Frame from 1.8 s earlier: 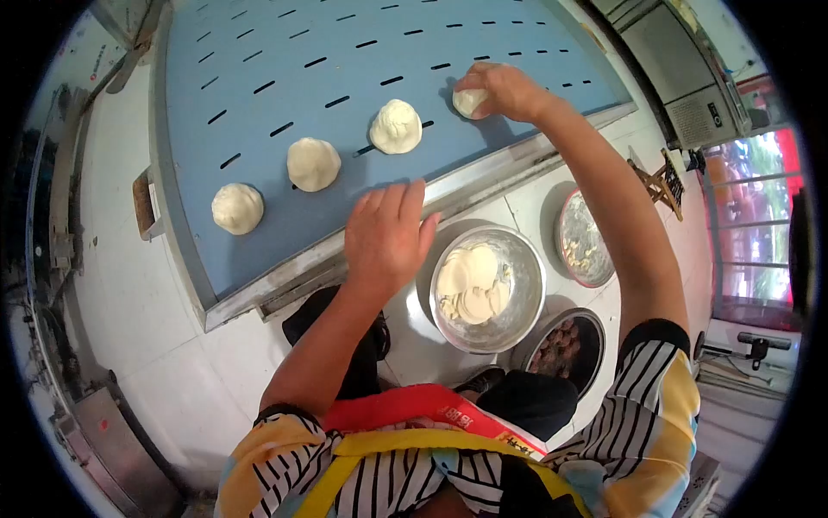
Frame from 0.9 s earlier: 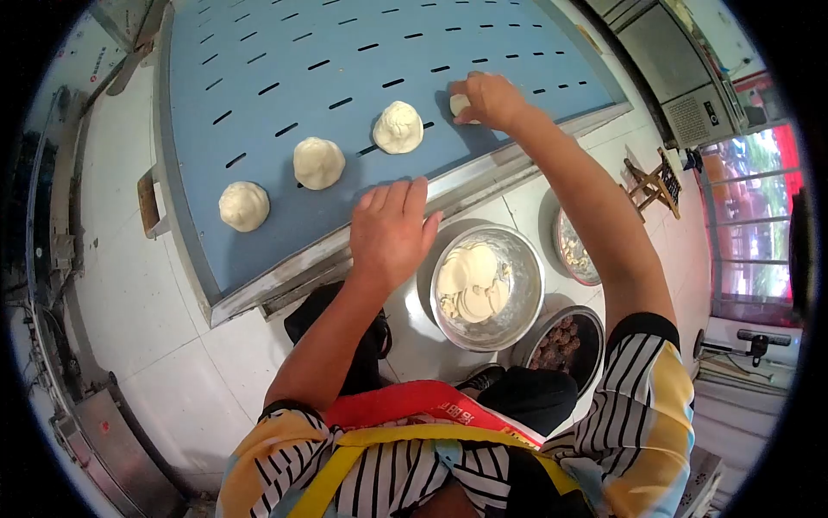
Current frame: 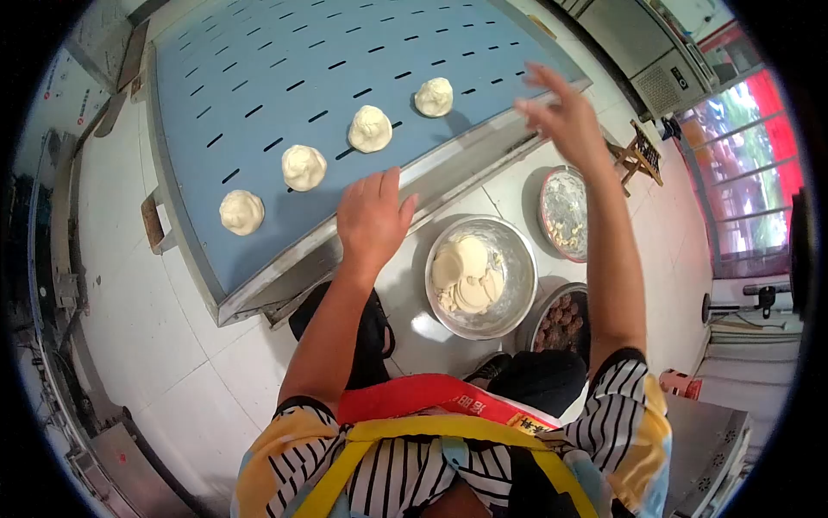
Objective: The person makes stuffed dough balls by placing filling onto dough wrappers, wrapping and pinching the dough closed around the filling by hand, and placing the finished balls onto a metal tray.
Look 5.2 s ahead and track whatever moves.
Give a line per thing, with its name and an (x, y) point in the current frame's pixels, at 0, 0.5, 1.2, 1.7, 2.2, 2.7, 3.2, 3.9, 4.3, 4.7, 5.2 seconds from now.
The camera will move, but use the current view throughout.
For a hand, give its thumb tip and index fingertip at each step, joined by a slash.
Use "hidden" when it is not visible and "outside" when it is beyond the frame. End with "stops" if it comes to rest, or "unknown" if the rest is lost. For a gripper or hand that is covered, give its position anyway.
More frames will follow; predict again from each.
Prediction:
dough wrapper formed into a bun: hidden hidden hidden (486, 279) (532, 260) (527, 289) (571, 301) (501, 299) (531, 305) (540, 324) (506, 343)
brown ball of filling: hidden hidden hidden hidden hidden hidden hidden (538, 348) (569, 340) (555, 318) (512, 335)
left hand: (410, 198)/(396, 171) (552, 444)/(589, 435) (473, 314)/(490, 292) (484, 314)/(501, 290) (504, 287)/(501, 262) (521, 265)/(528, 263) (561, 273)/(569, 272) (502, 279)/(505, 283) (527, 285)/(532, 291) (538, 283)/(559, 297) (514, 336)/(517, 312)
right hand: (517, 99)/(531, 66) (497, 302)/(506, 291) (484, 289)/(494, 280) (491, 285)/(494, 279) (549, 264)/(543, 254) (567, 305)/(580, 280) (597, 315)/(592, 312) (532, 353)/(544, 350) (567, 340)/(566, 337) (554, 333)/(565, 305) (536, 319)/(531, 320)

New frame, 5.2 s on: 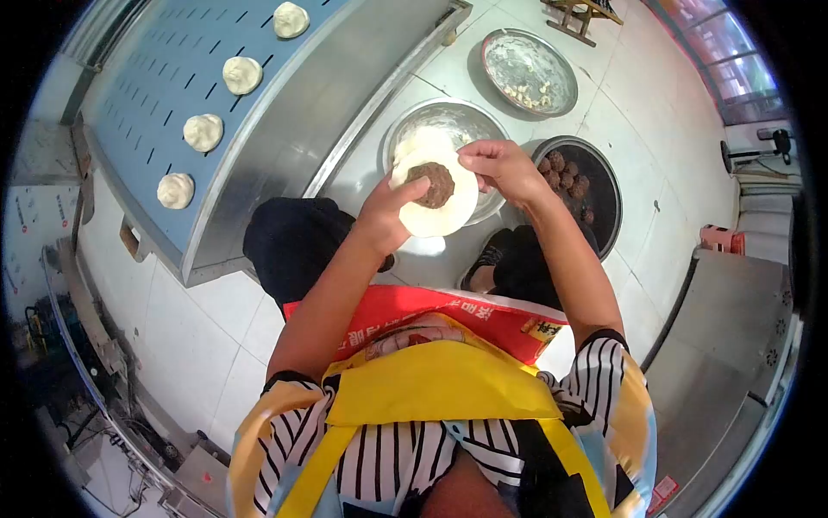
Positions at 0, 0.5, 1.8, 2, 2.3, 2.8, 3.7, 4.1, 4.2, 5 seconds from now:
brown ball of filling: (431, 184) (432, 187) (425, 199) (422, 194) (423, 198) (418, 199) (423, 204) (420, 186) (420, 187) hidden
left hand: (425, 180)/(432, 158) (435, 179)/(432, 160) (420, 192)/(419, 170) (415, 181)/(412, 160) (418, 186)/(418, 168) (419, 189)/(422, 173) (419, 187)/(422, 163) (422, 179)/(423, 167) (422, 179)/(424, 169) (419, 192)/(425, 180)
right hand: (463, 160)/(460, 164) (451, 168)/(453, 166) (436, 185)/(435, 182) (437, 182)/(437, 177) (432, 188)/(434, 184) (435, 192)/(439, 187) (434, 192)/(439, 187) (434, 194)/(440, 176) (437, 194)/(441, 178) (428, 200)/(431, 193)

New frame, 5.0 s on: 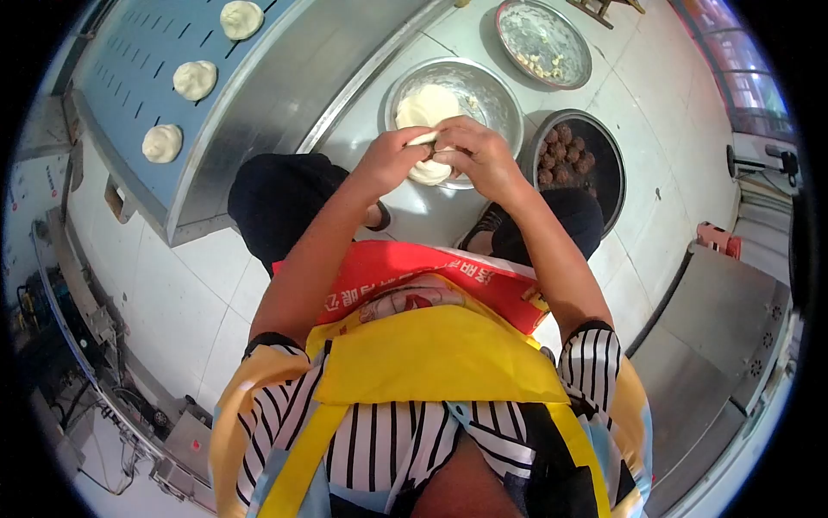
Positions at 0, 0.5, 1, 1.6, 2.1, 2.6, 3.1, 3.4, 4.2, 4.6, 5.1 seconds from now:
dough wrapper formed into a bun: (430, 159) (424, 155) (420, 166) (418, 167) (418, 158) (433, 168) (442, 173) (443, 171) (433, 178) stops
left hand: (429, 147)/(435, 135) (392, 120)/(425, 126) (403, 112)/(431, 131) (404, 111)/(430, 131) (401, 115)/(424, 128) (423, 118)/(442, 138) (418, 119)/(450, 132) (415, 118)/(455, 132) (414, 125)/(440, 134) (403, 120)/(438, 127) (412, 130)/(439, 135)
right hand: (440, 155)/(443, 148) (429, 151)/(433, 146) (426, 164)/(430, 157) (421, 165)/(427, 157) (412, 157)/(422, 101) (411, 161)/(417, 134) (419, 171)/(417, 141) (421, 168)/(424, 138) (409, 180)/(411, 149) (405, 162)/(416, 134) (400, 174)/(403, 148)

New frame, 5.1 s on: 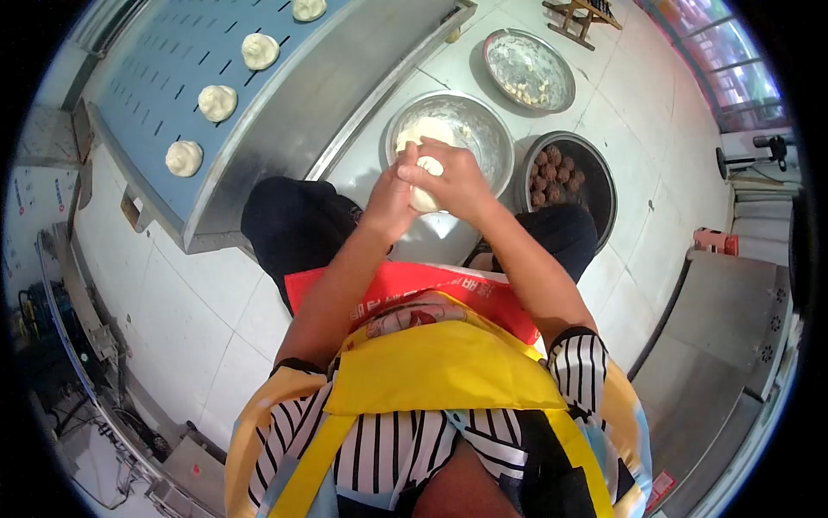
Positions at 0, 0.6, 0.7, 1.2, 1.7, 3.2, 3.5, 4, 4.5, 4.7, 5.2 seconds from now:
dough wrapper formed into a bun: (426, 184) (421, 181) (421, 177) (420, 176) (413, 174) (419, 139) (421, 158) (432, 158) (439, 156) (442, 159) (428, 160)
left hand: (410, 145)/(433, 152) (401, 144)/(425, 150) (396, 141)/(421, 147) (401, 143)/(422, 147) (382, 137)/(411, 147) (433, 155)/(427, 125) (382, 136)/(433, 140) (391, 126)/(441, 139) (400, 127)/(441, 133) (404, 122)/(449, 142) (399, 121)/(442, 139)
right hand: (400, 180)/(403, 162) (397, 172)/(401, 160) (396, 170)/(397, 146) (401, 169)/(404, 153) (399, 177)/(415, 127) (469, 97)/(470, 108) (463, 126)/(457, 110) (423, 190)/(428, 137) (412, 174)/(439, 125) (418, 180)/(433, 131) (406, 180)/(422, 132)

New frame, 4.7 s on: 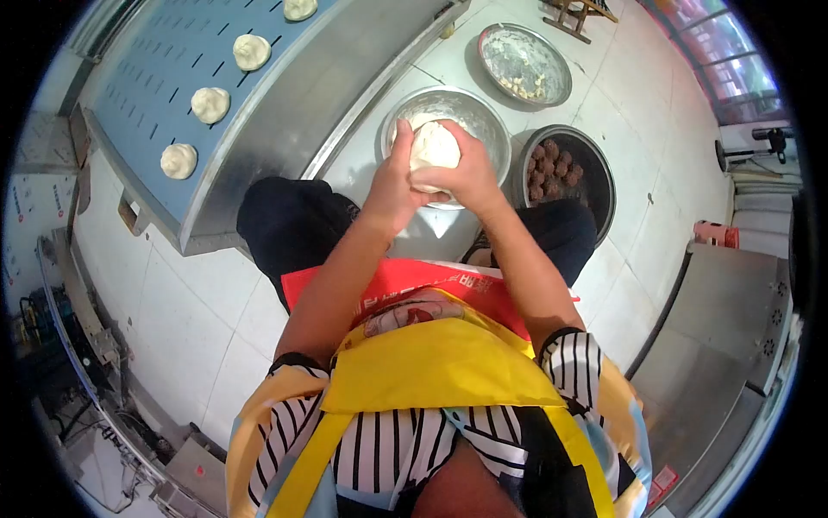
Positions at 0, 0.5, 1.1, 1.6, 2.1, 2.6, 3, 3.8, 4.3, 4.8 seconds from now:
dough wrapper formed into a bun: (435, 154) (420, 156) (413, 159) (407, 157) (417, 155) (415, 160) (395, 162) (384, 132) (383, 120) outside
left hand: (395, 118)/(442, 137) (390, 117)/(435, 134) (380, 115)/(429, 131) (373, 126)/(421, 133) (381, 127)/(427, 131) (370, 123)/(423, 126) (352, 123)/(413, 134) (333, 116)/(390, 112) (340, 78)/(395, 85) (295, 65)/(275, 58)
right hand: (410, 176)/(425, 127) (398, 176)/(413, 128) (391, 181)/(402, 134) (382, 191)/(398, 133) (389, 183)/(411, 125) (385, 200)/(395, 131) (375, 200)/(371, 130) (367, 165)/(373, 109) (395, 150)/(357, 106) outside

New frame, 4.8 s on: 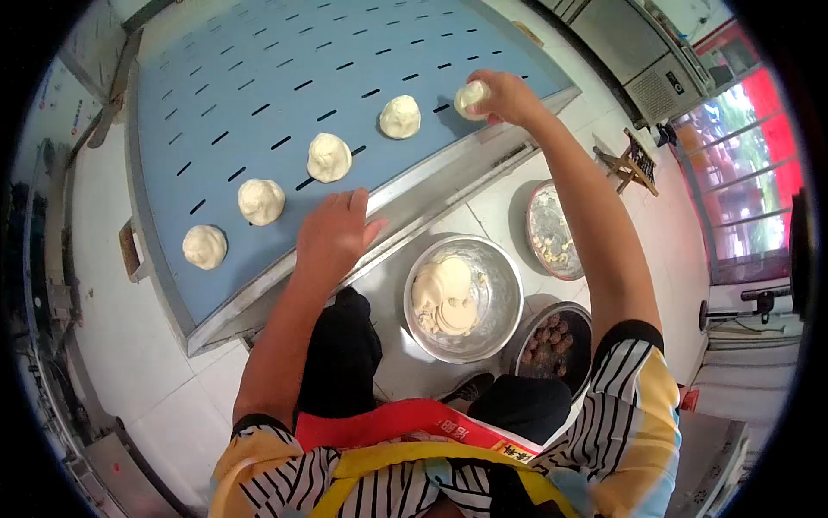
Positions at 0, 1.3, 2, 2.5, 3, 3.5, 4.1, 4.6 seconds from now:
dough wrapper formed into a bun: (472, 100) (450, 98) (450, 98) (404, 107) stops
flat round dough wrapper: hidden hidden hidden hidden hidden hidden (433, 281) (474, 294)
left hand: (380, 221)/(359, 195) (379, 219)/(362, 195) (379, 220)/(360, 195) (375, 222)/(356, 208) (370, 230)/(351, 205) (294, 239)/(282, 213) (276, 239)/(265, 216) (304, 225)/(300, 196)
right hand: (471, 109)/(469, 83) (457, 115)/(436, 92) (444, 112)/(442, 84) (530, 63)/(546, 27) (547, 275)/(551, 263) (470, 302)/(477, 296) (434, 278)/(436, 273) (487, 287)/(479, 278)

